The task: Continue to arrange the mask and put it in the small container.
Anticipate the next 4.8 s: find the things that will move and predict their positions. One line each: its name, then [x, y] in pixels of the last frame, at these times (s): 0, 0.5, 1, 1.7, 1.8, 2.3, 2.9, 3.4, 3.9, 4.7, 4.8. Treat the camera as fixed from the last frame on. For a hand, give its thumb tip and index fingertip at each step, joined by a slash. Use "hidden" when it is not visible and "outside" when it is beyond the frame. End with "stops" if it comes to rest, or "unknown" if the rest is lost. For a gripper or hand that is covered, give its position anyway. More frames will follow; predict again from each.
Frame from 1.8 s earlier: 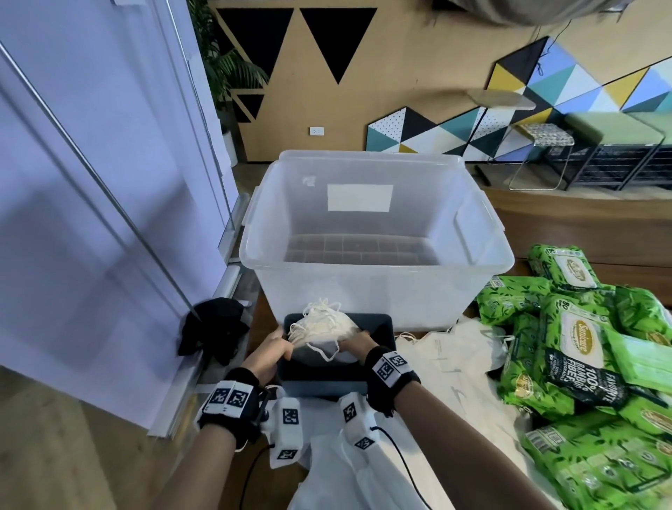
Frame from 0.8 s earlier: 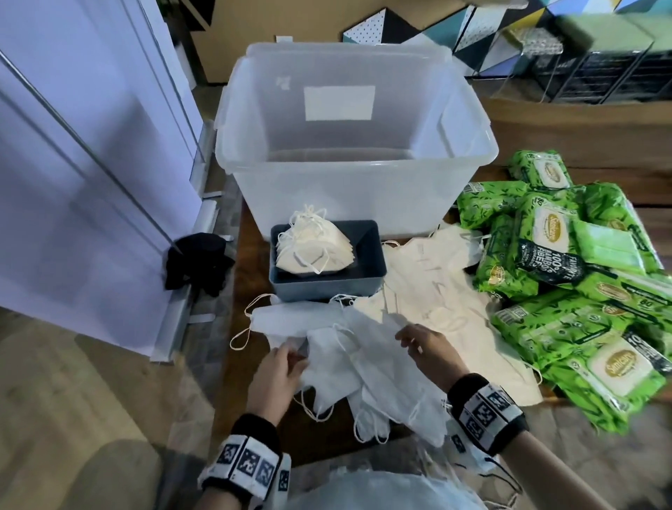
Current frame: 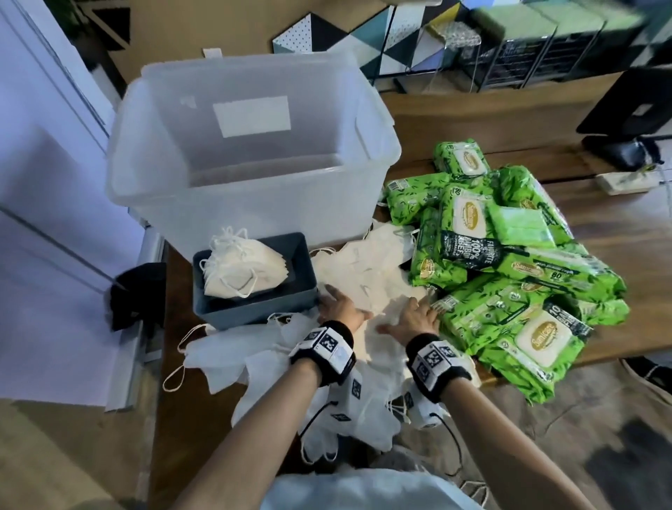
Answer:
stack of white folded masks: [376, 300] [373, 270] [388, 268] [390, 286] [376, 286] [372, 292] [367, 326] [368, 309] [362, 280] [309, 314] [299, 322]
white folded mask: hidden hidden [399, 270] [411, 277] [413, 273] [461, 277] [401, 267] [372, 306] hidden hidden hidden
left hand: [372, 312]/[324, 286] [349, 269]/[324, 265] [395, 290]/[365, 241] [383, 281]/[358, 266] [371, 283]/[363, 271] [365, 274]/[365, 265] [357, 302]/[367, 297] [359, 270]/[364, 278] [362, 282]/[365, 266] [289, 311]/[296, 301] [277, 315]/[283, 304]
right hand: [381, 326]/[412, 301] [408, 290]/[411, 283] [409, 277]/[406, 267] [422, 287]/[422, 289] [427, 281]/[424, 288] [477, 268]/[462, 260] [422, 255]/[449, 274] [390, 292]/[416, 306] [403, 282]/[394, 293] [361, 359]/[363, 309] [391, 412]/[377, 339]

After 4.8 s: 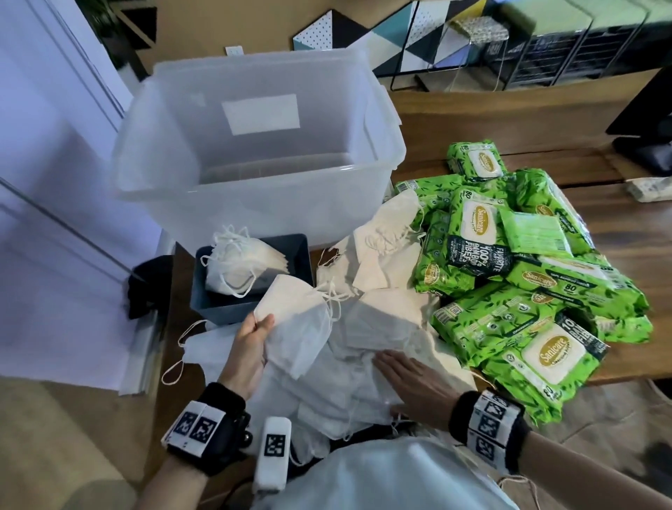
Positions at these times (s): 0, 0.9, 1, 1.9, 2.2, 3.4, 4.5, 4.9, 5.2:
stack of white folded masks: [295, 324] [318, 304] [326, 303] [285, 321] [278, 324] [314, 333] [238, 321] [240, 321] [266, 309]
white folded mask: [380, 379] [371, 303] [349, 301] hidden hidden hidden hidden hidden hidden
white folded mask: hidden hidden hidden hidden hidden hidden [381, 271] [374, 268] [365, 268]
left hand: [273, 315]/[280, 304] [307, 292]/[315, 281] [308, 293]/[320, 281] [263, 309]/[266, 305] [258, 309]/[260, 305] [291, 289]/[306, 296] [207, 309]/[226, 308] [209, 310]/[224, 303] [239, 297]/[250, 286]
right hand: [385, 422]/[375, 345] [357, 264]/[367, 262] [344, 264]/[355, 255] [377, 318]/[354, 294] [379, 317]/[358, 301] [292, 301]/[286, 263] [390, 282]/[378, 259] [360, 260]/[358, 252] [374, 246]/[382, 247]

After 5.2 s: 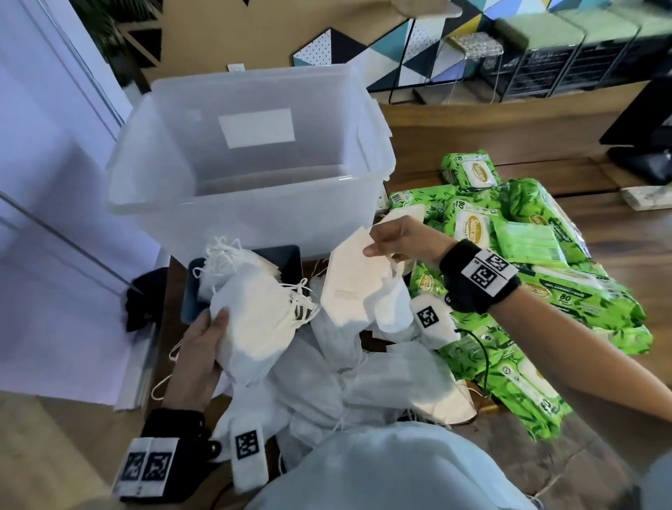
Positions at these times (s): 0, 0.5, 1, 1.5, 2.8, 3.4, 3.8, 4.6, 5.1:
stack of white folded masks: [255, 321] [303, 312] [305, 306] [242, 307] [294, 348] [229, 346] [242, 329] [311, 329] [287, 310]
white folded mask: [355, 279] [318, 285] hidden hidden hidden hidden hidden hidden hidden
white folded mask: [404, 217] [404, 217] [404, 217] [404, 217] [404, 217] [383, 234] [389, 246] [314, 311] hidden
left hand: [228, 309]/[240, 298] [280, 298]/[289, 291] [293, 298]/[300, 293] [228, 295]/[235, 284] [286, 324]/[288, 300] [214, 333]/[216, 326] [227, 316]/[230, 305] [290, 291]/[306, 286] [284, 296]/[278, 284]
right hand: [364, 257]/[371, 258] [338, 299]/[330, 295] [314, 338]/[307, 340] [369, 262]/[352, 256] [277, 316]/[269, 285] [401, 248]/[390, 220] [394, 229]/[392, 221] [308, 300]/[307, 282] [283, 315]/[286, 253]

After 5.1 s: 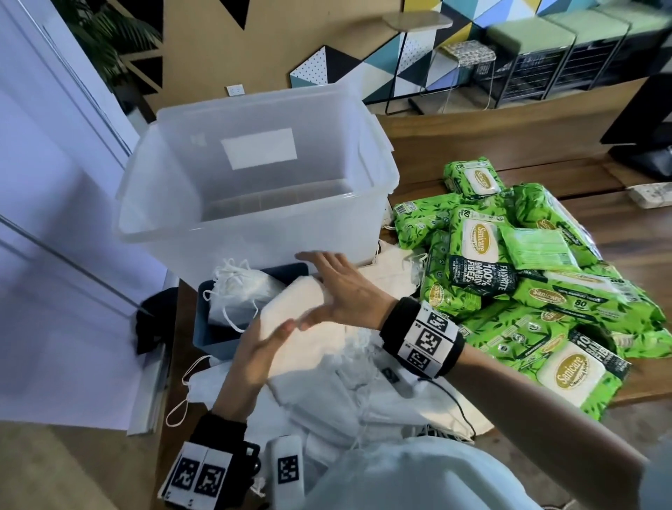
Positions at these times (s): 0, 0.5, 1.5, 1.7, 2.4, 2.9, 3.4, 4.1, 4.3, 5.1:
stack of white folded masks: [299, 331] [276, 326] [248, 338] [260, 301] [251, 264] [257, 277] [238, 309] [246, 310] stops
bunch of white folded masks: hidden hidden hidden hidden hidden hidden hidden hidden [404, 332] [394, 350]
left hand: [296, 318]/[289, 305] [271, 310]/[260, 301] [242, 327]/[235, 321] [255, 288]/[243, 280] [202, 320]/[205, 297] [216, 309]/[235, 296] [206, 281]/[225, 275] [290, 358]/[306, 359] [333, 357]/[347, 355] [388, 364]/[386, 319]
right hand: [295, 336]/[295, 273] [308, 326]/[315, 315] [299, 319]/[312, 300] [280, 342]/[278, 344] [277, 286]/[273, 259] [279, 299]/[273, 277] [275, 317]/[262, 301] [362, 318]/[359, 316] [429, 340]/[420, 335] [415, 376]/[408, 329]

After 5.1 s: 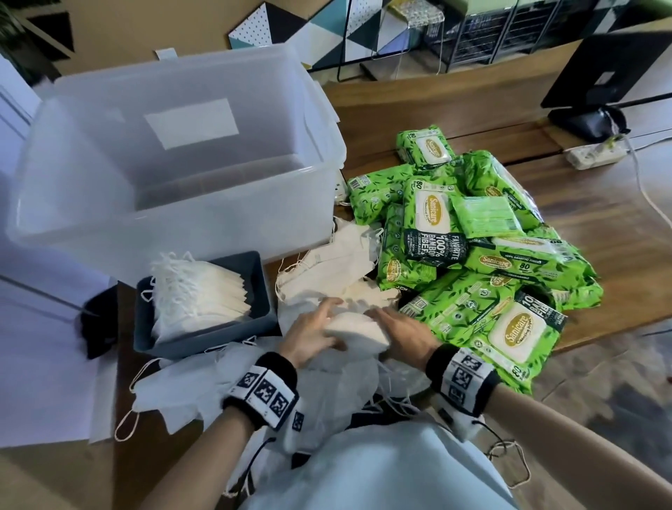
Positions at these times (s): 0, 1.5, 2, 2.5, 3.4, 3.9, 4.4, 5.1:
bunch of white folded masks: [355, 329] [307, 324] [301, 326] [304, 332] [190, 394] [209, 383] [230, 329] [270, 332]
white folded mask: hidden [357, 228] [305, 321] hidden hidden hidden hidden hidden
white folded mask: hidden hidden hidden hidden [345, 292] [343, 283] [362, 272] [320, 275]
left hand: [349, 344]/[345, 299] [302, 319]/[290, 291] [297, 322]/[287, 290] [306, 342]/[312, 316] [163, 387]/[169, 385] [185, 377]/[185, 366] [212, 321]/[228, 304] [286, 315]/[276, 313]
right hand: [376, 352]/[367, 307] [337, 285]/[341, 276] [312, 320]/[315, 310] [305, 341]/[301, 316] [337, 332]/[367, 282] [360, 314]/[372, 292] [386, 274]/[382, 243] [354, 264]/[362, 254]

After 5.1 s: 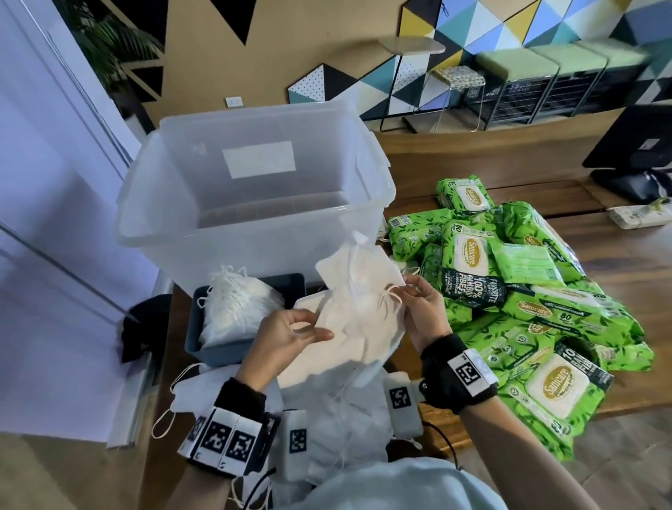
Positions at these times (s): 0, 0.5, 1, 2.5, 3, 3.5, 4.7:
bunch of white folded masks: [313, 347] [281, 349] [299, 348] [264, 375] [267, 376] [275, 332] [316, 331]
white folded mask: [362, 300] [316, 323] [371, 298] hidden hidden hidden hidden
white folded mask: hidden hidden hidden [381, 271] [381, 272] [407, 282] [324, 321]
left hand: [329, 333]/[321, 329] [287, 328]/[281, 333] [289, 336]/[306, 326] [252, 362]/[264, 350] [255, 364]/[265, 351] [264, 320]/[279, 310] [310, 314]/[303, 276]
right hand: [394, 294]/[403, 285] [373, 309]/[374, 299] [398, 294]/[397, 276] [387, 271]/[390, 263] [386, 273]/[404, 266] [420, 289]/[421, 281] [329, 288]/[336, 288]

